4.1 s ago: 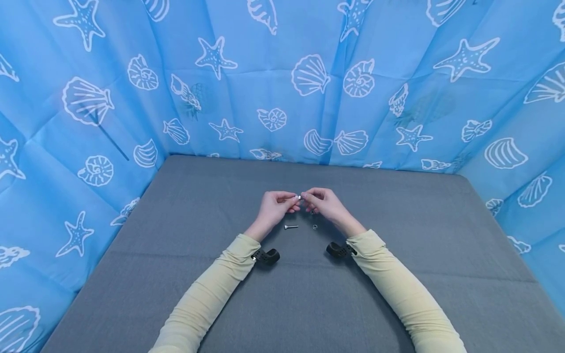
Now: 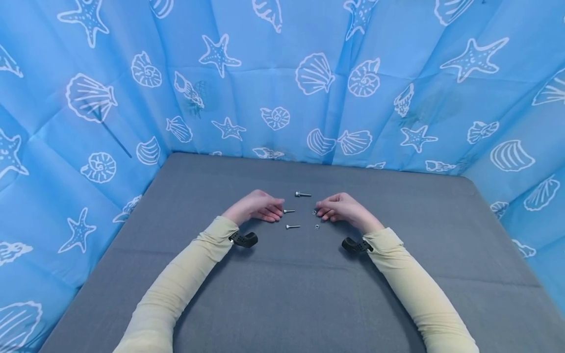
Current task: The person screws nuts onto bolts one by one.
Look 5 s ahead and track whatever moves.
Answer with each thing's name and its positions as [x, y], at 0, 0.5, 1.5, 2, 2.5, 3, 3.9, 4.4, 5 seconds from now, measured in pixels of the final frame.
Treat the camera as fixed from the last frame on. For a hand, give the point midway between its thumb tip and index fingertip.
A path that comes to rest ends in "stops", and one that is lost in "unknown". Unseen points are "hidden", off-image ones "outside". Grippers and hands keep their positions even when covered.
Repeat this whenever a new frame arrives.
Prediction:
thin silver bolt: [289, 211] [289, 211] [288, 211] [290, 206] [299, 193] [302, 192] [303, 195] stops
small silver hex nut: [314, 212] [314, 212] [314, 212] [315, 203] [311, 195] stops
left hand: [289, 206] [292, 210] [291, 212] [294, 204] [301, 192] [304, 192] [306, 195] stops
right hand: [322, 207] [319, 212] [321, 212] [322, 200] [318, 195] stops

